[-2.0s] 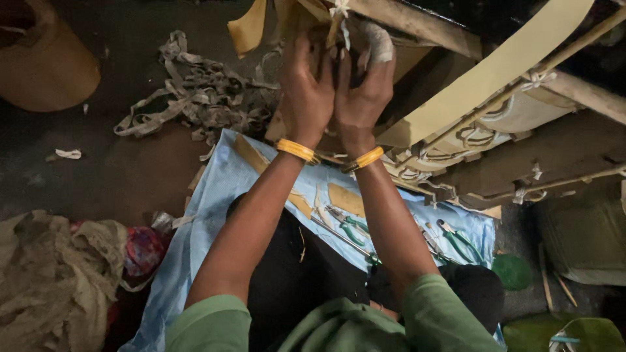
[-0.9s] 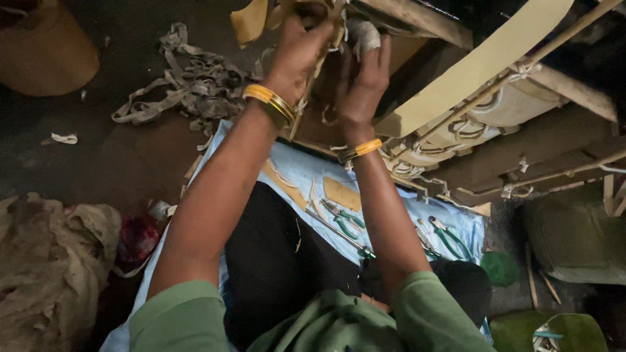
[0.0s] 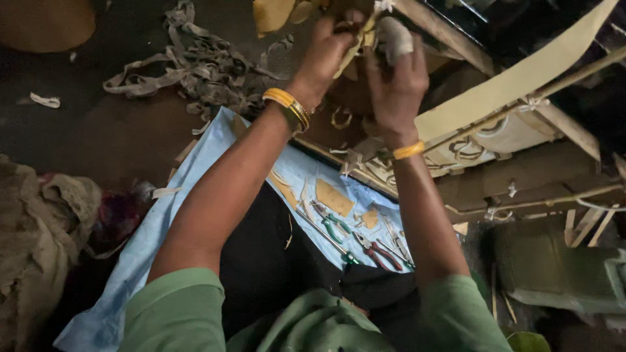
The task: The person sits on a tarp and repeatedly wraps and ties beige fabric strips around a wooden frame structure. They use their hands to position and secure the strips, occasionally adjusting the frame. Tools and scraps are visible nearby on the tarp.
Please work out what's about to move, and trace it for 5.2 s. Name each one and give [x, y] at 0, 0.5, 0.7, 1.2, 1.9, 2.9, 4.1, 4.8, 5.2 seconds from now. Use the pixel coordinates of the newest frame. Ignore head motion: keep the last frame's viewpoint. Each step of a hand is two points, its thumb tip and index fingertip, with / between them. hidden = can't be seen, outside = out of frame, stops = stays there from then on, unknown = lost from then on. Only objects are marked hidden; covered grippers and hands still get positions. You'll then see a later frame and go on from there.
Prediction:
short tan strip: [367, 35] [367, 26] [369, 36] [389, 47] [338, 10] hidden hidden [346, 28] [343, 36]
left hand: [351, 37]/[357, 20] [354, 24]/[357, 7] [353, 33]/[358, 13] [355, 36]/[361, 10] [340, 48]/[348, 36] [383, 70]/[380, 61] [332, 32]/[329, 13] [350, 24]/[337, 10] [348, 28]/[345, 39]
right hand: [365, 51]/[387, 30] [370, 47]/[388, 30] [367, 58]/[391, 31] [384, 70]/[398, 64] [323, 102]/[330, 80] [472, 265]/[489, 260] [451, 284]/[466, 276] [362, 93]/[379, 73] [339, 50]/[359, 42]

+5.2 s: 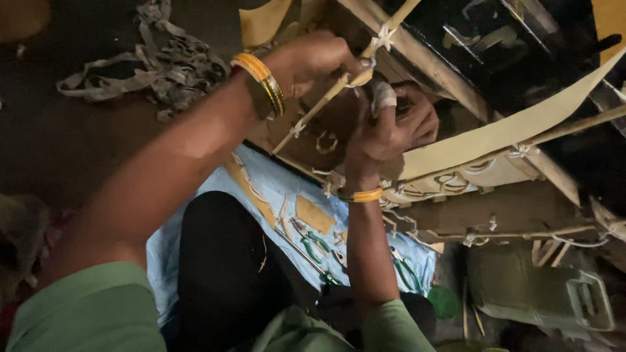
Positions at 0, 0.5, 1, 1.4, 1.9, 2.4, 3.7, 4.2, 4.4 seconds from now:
short tan strip: [362, 76] [361, 78] [364, 73] [362, 70] [376, 68] [390, 105] [396, 79] hidden hidden
left hand: [367, 69]/[360, 77] [365, 61]/[353, 81] [365, 53]/[352, 61] [364, 52]/[360, 58] [372, 50]/[371, 46] [381, 80]/[390, 69] [384, 61]/[394, 54] [358, 79]/[353, 67] [348, 63]/[347, 64]
right hand: [358, 91]/[381, 87] [359, 100]/[381, 83] [358, 92]/[389, 83] [361, 89]/[381, 79] [373, 88]/[395, 78] [373, 120]/[395, 109] [407, 104]/[409, 102] [360, 50]/[353, 38] [346, 39]/[321, 15]

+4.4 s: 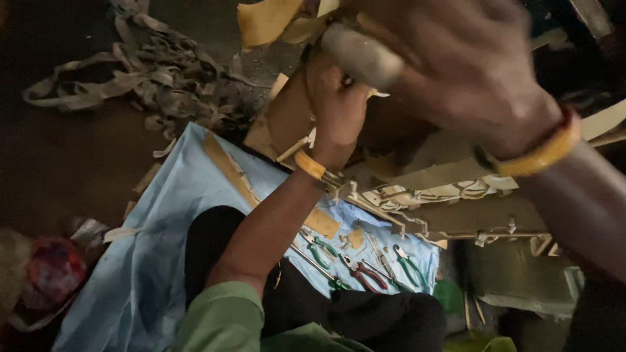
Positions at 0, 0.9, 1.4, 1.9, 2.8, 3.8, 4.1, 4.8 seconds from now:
short tan strip: hidden [378, 50] [358, 75] [355, 78] hidden hidden hidden hidden
left hand: [373, 74]/[370, 75] [357, 78]/[356, 48] [358, 77]/[343, 64] [355, 60]/[359, 72] [342, 45]/[347, 50] [352, 67]/[358, 62] [359, 62]/[358, 57] [335, 60]/[338, 48]
right hand: [395, 60]/[374, 40] [387, 85]/[421, 67] [376, 101]/[404, 80] [366, 104]/[401, 79] [367, 103]/[349, 92] [409, 107]/[416, 80] [465, 197]/[478, 191] [374, 133]/[403, 111]

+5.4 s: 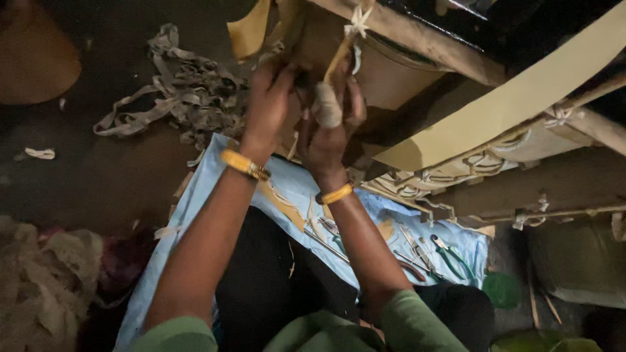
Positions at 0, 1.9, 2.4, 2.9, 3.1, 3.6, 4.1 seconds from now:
long beige strip: [509, 101] [476, 179] [494, 180] [433, 244] [434, 256] [468, 300] [465, 304]
right hand: [311, 107]/[323, 84] [465, 237]/[466, 229] [498, 260]/[493, 262] [488, 291]/[486, 285] [483, 298]/[483, 292] [501, 329]/[503, 325] outside

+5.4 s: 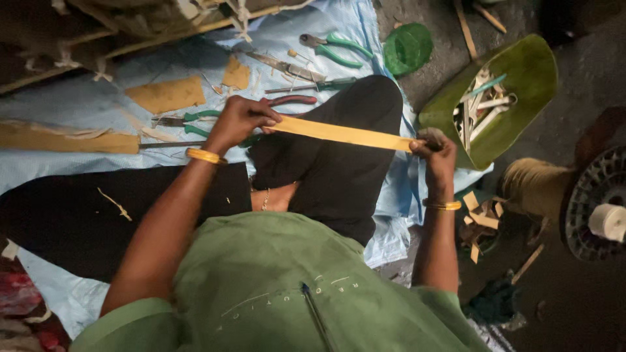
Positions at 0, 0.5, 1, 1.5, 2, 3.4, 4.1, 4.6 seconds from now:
long beige strip: [340, 134] [339, 136] [139, 176] [120, 204] [49, 202] [82, 170] [61, 169] [46, 154]
left hand: [271, 122]/[276, 118] [280, 124]/[283, 119] [101, 238]/[106, 223] [112, 265]/[125, 239] [48, 215]/[56, 201] outside outside outside
right hand: [413, 145]/[420, 135] [400, 148]/[407, 142] [385, 66]/[397, 45] [369, 85]/[373, 52] [343, 75]/[365, 18] outside outside outside

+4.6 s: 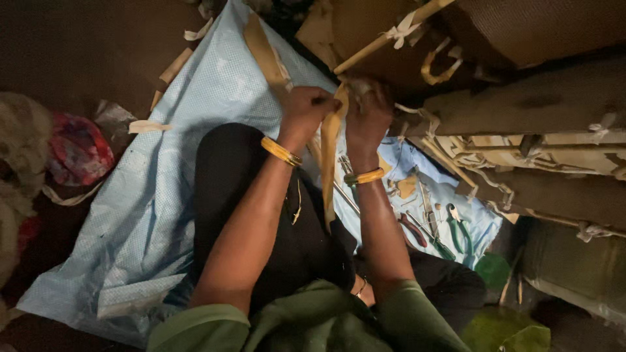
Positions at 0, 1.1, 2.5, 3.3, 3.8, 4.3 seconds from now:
long beige strip: [330, 147] [317, 147] [339, 75] [334, 101] [340, 112] [340, 112]
left hand: [337, 103]/[334, 101] [330, 90]/[333, 83] [322, 97]/[308, 85] [360, 76]/[366, 87] [348, 67]/[356, 53] [357, 59]/[356, 51]
right hand: [352, 93]/[357, 81] [347, 102]/[358, 87] [355, 99]/[355, 87] [351, 101]/[357, 88] [362, 82]/[375, 66] [357, 87]/[371, 76]

